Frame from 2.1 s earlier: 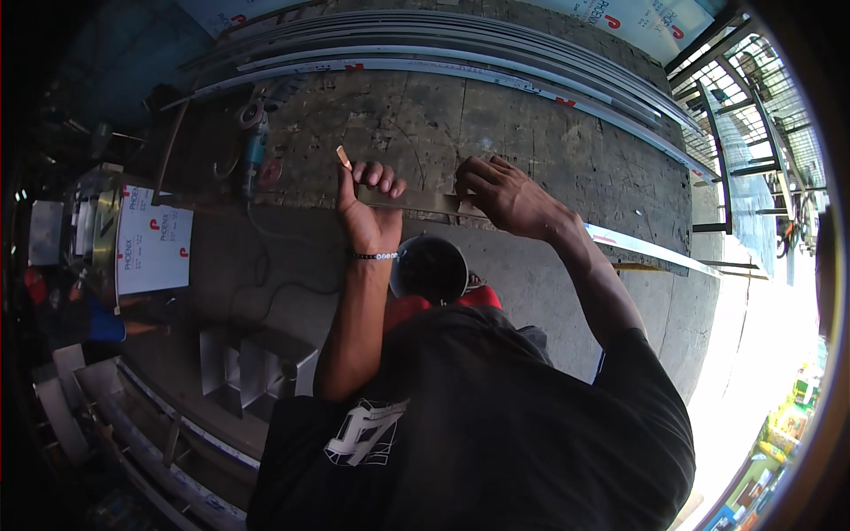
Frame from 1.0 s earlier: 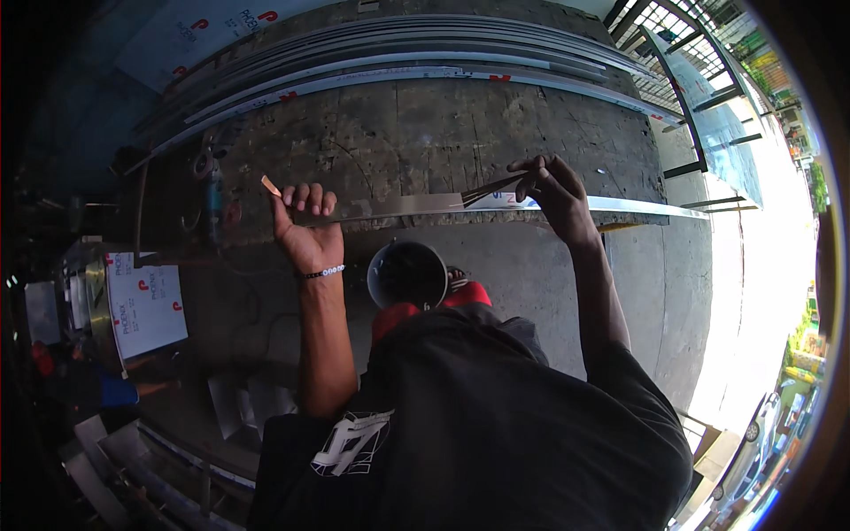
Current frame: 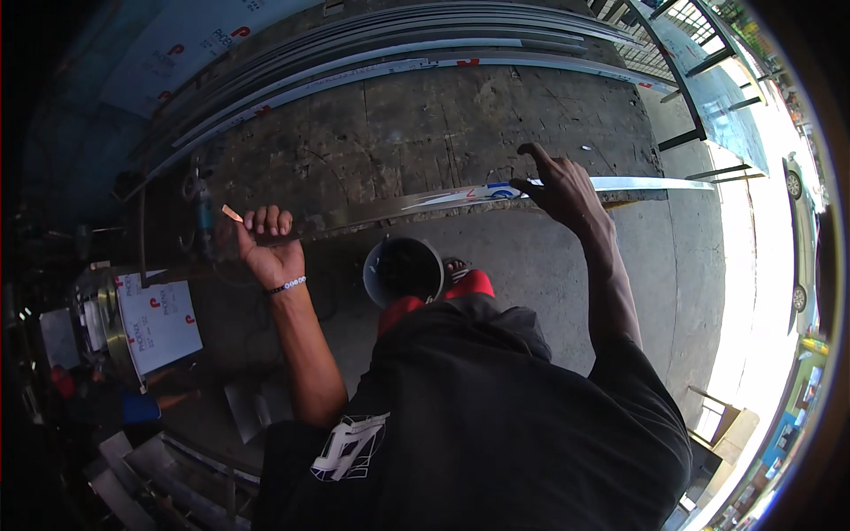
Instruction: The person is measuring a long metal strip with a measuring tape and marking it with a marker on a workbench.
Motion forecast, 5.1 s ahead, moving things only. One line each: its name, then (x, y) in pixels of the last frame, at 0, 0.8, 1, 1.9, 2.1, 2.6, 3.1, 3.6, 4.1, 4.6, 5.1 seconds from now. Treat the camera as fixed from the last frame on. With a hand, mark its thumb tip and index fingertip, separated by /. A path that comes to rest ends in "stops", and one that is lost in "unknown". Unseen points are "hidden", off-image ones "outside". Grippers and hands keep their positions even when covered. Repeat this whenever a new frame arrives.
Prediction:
long metal strip: (491, 192) (474, 193) (466, 195) (428, 198) (430, 199) (435, 202) (447, 213) (454, 207) (468, 203) (475, 203) (477, 205)
small copper-colored blade: (231, 214) (232, 212) (236, 212) (255, 206) (254, 207) (252, 211) (238, 234) (242, 230) (247, 219) (248, 226) (248, 227)
piece of protective film: (560, 207) (571, 242) (440, 262) (381, 263) hidden hidden hidden hidden hidden hidden hidden
piece of protective film: hidden hidden hidden hidden hidden hidden hidden (469, 201) (511, 187) (526, 192) (600, 169)
left hand: (235, 212)/(251, 224) (236, 210)/(248, 220) (238, 211)/(250, 221) (257, 210)/(266, 219) unknown
right hand: (521, 176)/(531, 161) (579, 231)/(583, 234) (435, 274)/(436, 269) (390, 276)/(387, 268) (440, 241)/(442, 232) (457, 203)/(456, 197) (464, 207)/(455, 198) (480, 203)/(475, 194) (511, 177)/(512, 174) (542, 184)/(542, 183) (602, 171)/(603, 171)

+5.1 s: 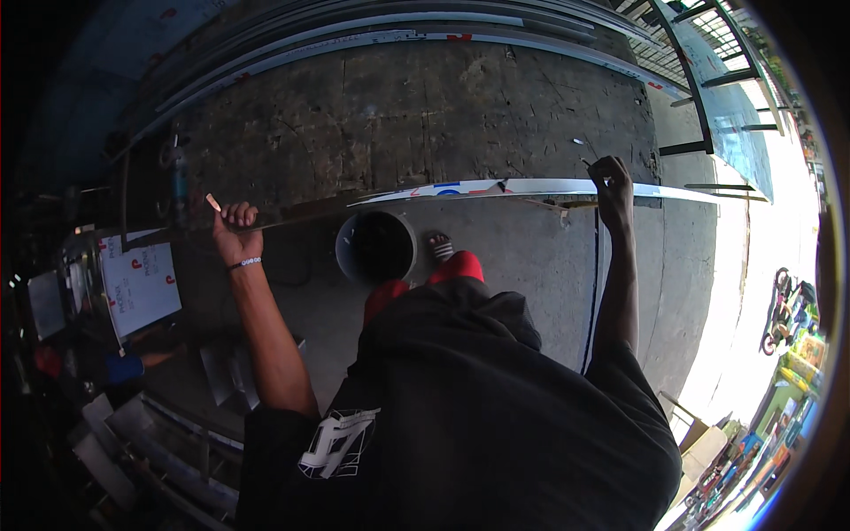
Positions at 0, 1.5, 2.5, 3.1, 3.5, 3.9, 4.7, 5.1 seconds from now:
long metal strip: (449, 189) (438, 193) (433, 193) (439, 194) (418, 199) (364, 206) (399, 203) (426, 195)
small copper-colored blade: (212, 202) (204, 211) (204, 208) (206, 209) (220, 207) (226, 208) (235, 210) (318, 220)
piece of protective film: (587, 166) (505, 188) (643, 188) (382, 238) (358, 245) (344, 247) hidden hidden
left hand: (216, 201)/(223, 212) (207, 209)/(214, 219) (209, 206)/(213, 217) (209, 207)/(215, 217) (223, 209)/(229, 219) (228, 210)/(236, 220) (236, 210)/(245, 218) (303, 221)/(304, 229)
right hand: (588, 169)/(590, 168) (508, 190)/(509, 183) (668, 183)/(669, 184) (380, 265)/(374, 261) (359, 265)/(353, 256) (349, 260)/(342, 242) (406, 197)/(412, 189) (397, 196)/(405, 185)

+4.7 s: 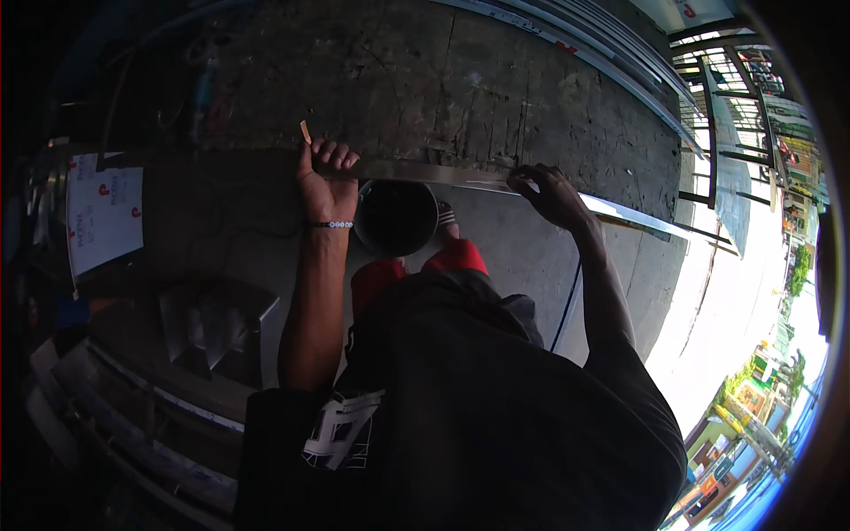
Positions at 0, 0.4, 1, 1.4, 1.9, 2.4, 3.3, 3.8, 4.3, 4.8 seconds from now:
long metal strip: (521, 186) (522, 182) (527, 188) (529, 186) (529, 188) (533, 192) (535, 195) (537, 191) stops
small copper-colored blade: (305, 131) (428, 175) (439, 177) (443, 178) (451, 172) (460, 176) (465, 178) (466, 171) (464, 164) (458, 165)
left hand: (305, 132)/(317, 145) (415, 171)/(406, 180) (432, 169)/(423, 177) (434, 170)/(425, 177) (447, 158)/(440, 160) (461, 160)/(451, 162) (467, 165)/(460, 163) (468, 158)/(461, 157) (465, 151)/(457, 151) (461, 152)/(452, 153)
right hand: (513, 180)/(514, 173) (498, 175)/(501, 166) (490, 181)/(493, 180) (490, 180)/(494, 179) (491, 182)/(497, 180) (492, 185)/(495, 183) (492, 187)/(494, 184) (495, 182)/(497, 181) stops

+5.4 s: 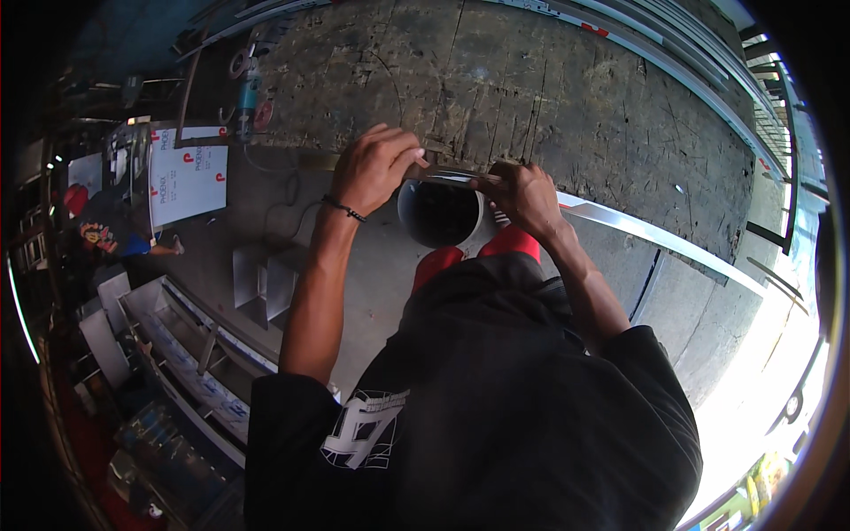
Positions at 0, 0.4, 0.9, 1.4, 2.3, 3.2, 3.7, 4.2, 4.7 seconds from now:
long metal strip: (534, 194) (528, 194) (530, 193) (530, 193) (537, 194) (542, 187) (537, 184) (546, 182) (545, 182)
small copper-colored blade: (422, 162) (418, 175) (420, 174) (425, 176) (430, 171) (368, 164) hidden hidden hidden
left hand: (421, 150)/(413, 156) (413, 163)/(406, 167) (413, 163)/(407, 170) (418, 166)/(414, 173) (421, 163)/(416, 169) (355, 168)/(358, 165) (368, 139)/(378, 149) stops
right hand: (476, 181)/(490, 179) (475, 181)/(490, 178) (475, 181)/(491, 178) (475, 179)/(491, 176) (477, 179)/(493, 178) (480, 170)/(499, 166) (466, 158)/(463, 144) (457, 153)/(452, 147) (474, 154)/(464, 144)

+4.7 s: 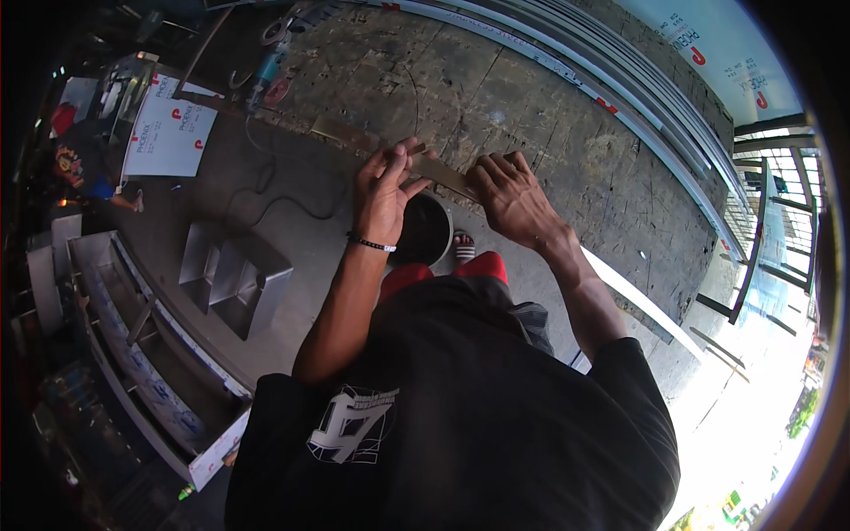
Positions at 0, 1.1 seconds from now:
left hand: (401, 144)/(405, 158) (405, 141)/(412, 140)

